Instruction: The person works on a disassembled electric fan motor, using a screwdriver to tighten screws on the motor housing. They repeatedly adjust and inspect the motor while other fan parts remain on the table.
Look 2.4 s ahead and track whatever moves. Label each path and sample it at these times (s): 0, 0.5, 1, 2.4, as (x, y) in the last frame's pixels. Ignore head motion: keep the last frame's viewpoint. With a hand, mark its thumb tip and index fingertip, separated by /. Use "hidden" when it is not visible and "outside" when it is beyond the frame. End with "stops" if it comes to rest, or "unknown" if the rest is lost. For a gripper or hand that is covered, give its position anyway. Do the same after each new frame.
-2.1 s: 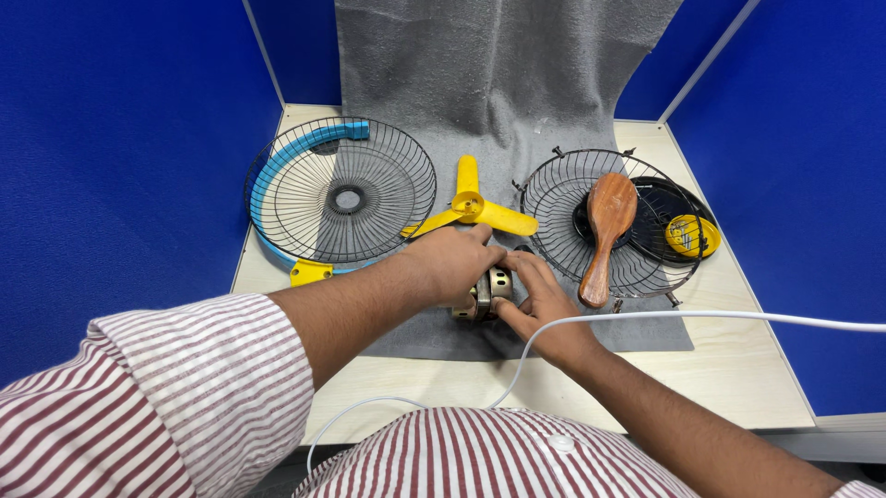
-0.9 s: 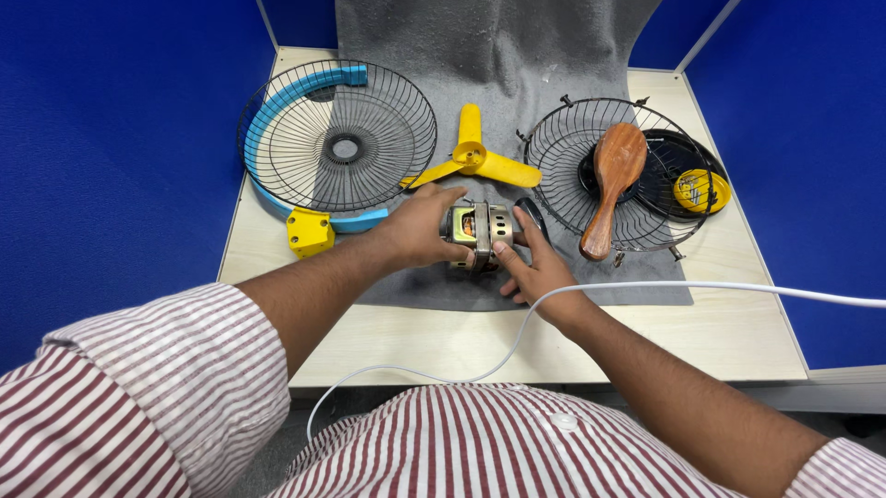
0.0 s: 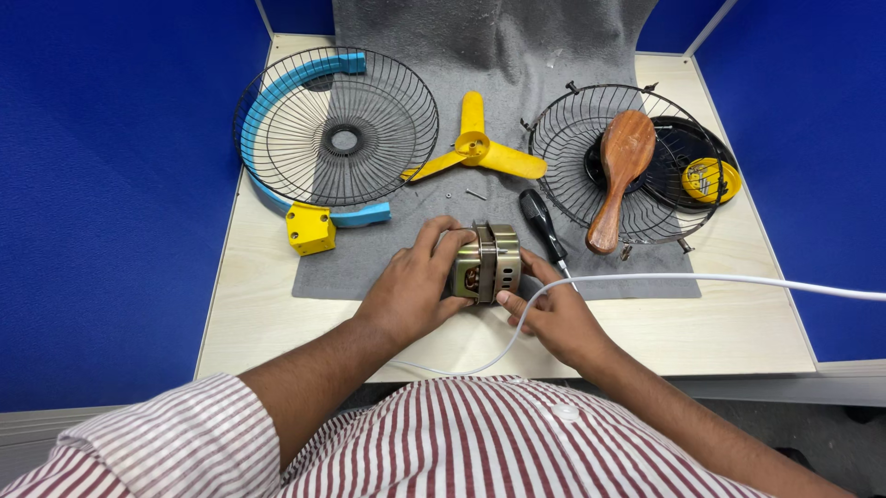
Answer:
metal fan motor: (485, 264) (488, 279) (491, 295) (475, 260)
left hand: (464, 311)/(466, 237) (458, 327)/(474, 260) (476, 316)/(460, 255) (447, 309)/(450, 227)
right hand: (501, 297)/(517, 255) (515, 307)/(521, 267) (519, 297)/(517, 285) (511, 285)/(504, 248)

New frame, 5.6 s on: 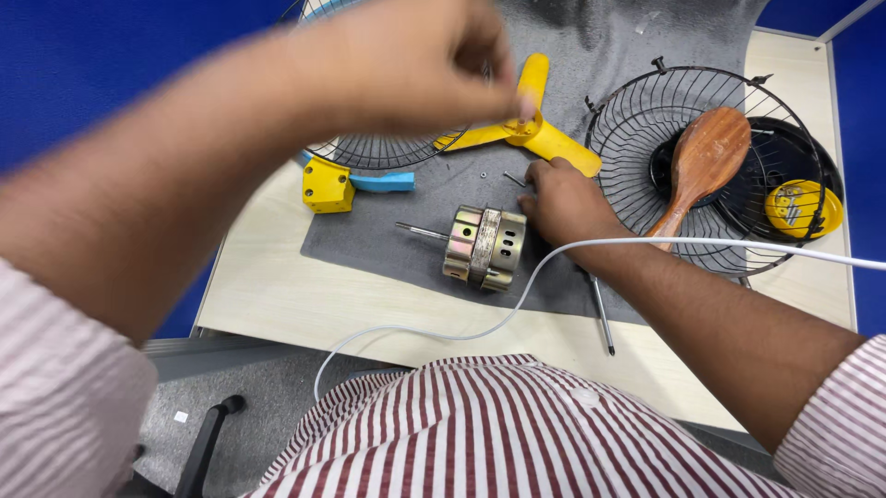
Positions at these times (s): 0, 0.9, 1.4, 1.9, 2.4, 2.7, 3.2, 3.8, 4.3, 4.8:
metal fan motor: (485, 249) (485, 249) (485, 249) (485, 249) (485, 249) (485, 249) (498, 229) (498, 229) (496, 221) (497, 230)
long metal screw: (515, 180) (508, 191) (495, 199) (486, 200) (498, 198) (506, 196) (504, 192) (508, 192) hidden hidden
small metal nut: (483, 174) (483, 174) (483, 174) (507, 186) (532, 197) (530, 205) (531, 198) (526, 196) hidden hidden
left hand: (500, 147)/(503, 44) (503, 188)/(502, 174) (493, 191)/(489, 193) (485, 194)/(481, 192) (495, 197)/(478, 198) (499, 190)/(489, 193) (492, 204)/(492, 190) (496, 207)/(494, 187) (507, 227)/(511, 181) (507, 231)/(519, 195)
right hand: (521, 203)/(531, 181) (517, 197)/(526, 190) (519, 180)/(519, 165) (499, 170)/(499, 161) (537, 198)/(542, 199) (534, 203)/(542, 210) (539, 198)/(543, 203) (532, 198)/(537, 205) stops

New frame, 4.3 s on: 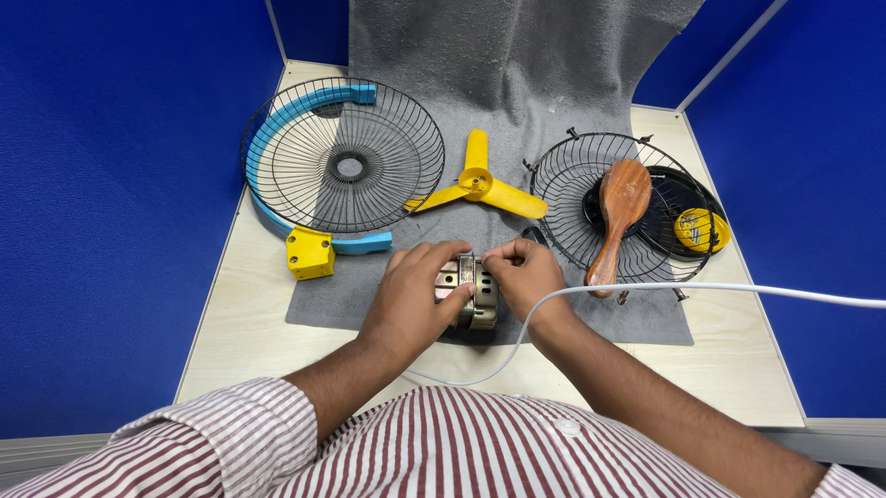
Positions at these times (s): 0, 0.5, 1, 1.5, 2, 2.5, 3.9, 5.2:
left hand: (469, 291)/(465, 248) (469, 295)/(474, 260) (473, 321)/(473, 256) stops

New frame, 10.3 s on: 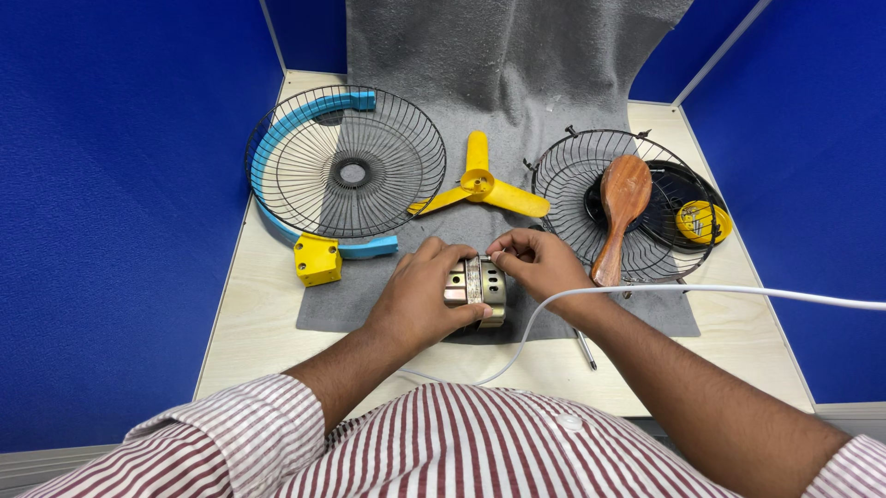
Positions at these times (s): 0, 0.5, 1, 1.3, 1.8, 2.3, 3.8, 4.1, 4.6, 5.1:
right hand: (495, 259)/(491, 257) (502, 262)/(489, 248) (508, 270)/(491, 254) (508, 272)/(493, 253) (497, 273)/(486, 240) (491, 274)/(486, 252) stops

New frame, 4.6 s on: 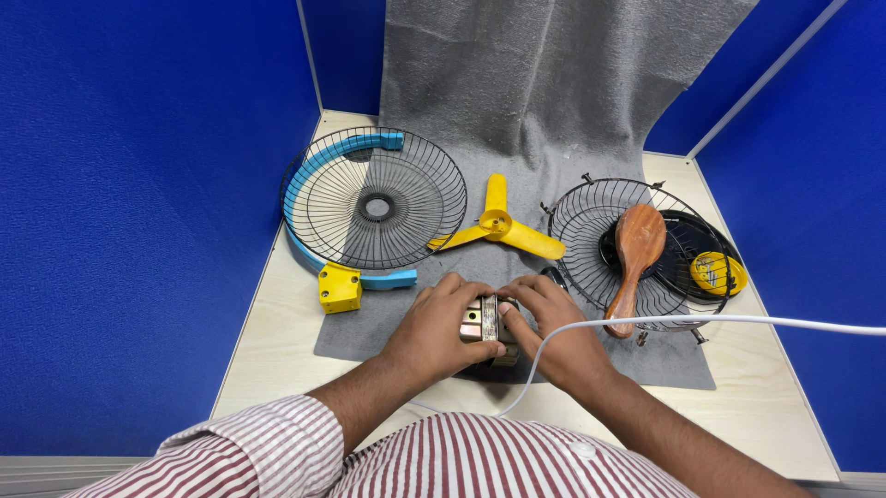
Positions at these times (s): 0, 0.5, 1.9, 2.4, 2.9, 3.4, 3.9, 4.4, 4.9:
right hand: (503, 311)/(501, 292) (503, 312)/(501, 283) (502, 316)/(503, 293) (503, 315)/(503, 290) (506, 316)/(507, 295) (503, 323)/(506, 293) (506, 318)/(506, 292) (502, 329)/(507, 297) (500, 333)/(503, 290)

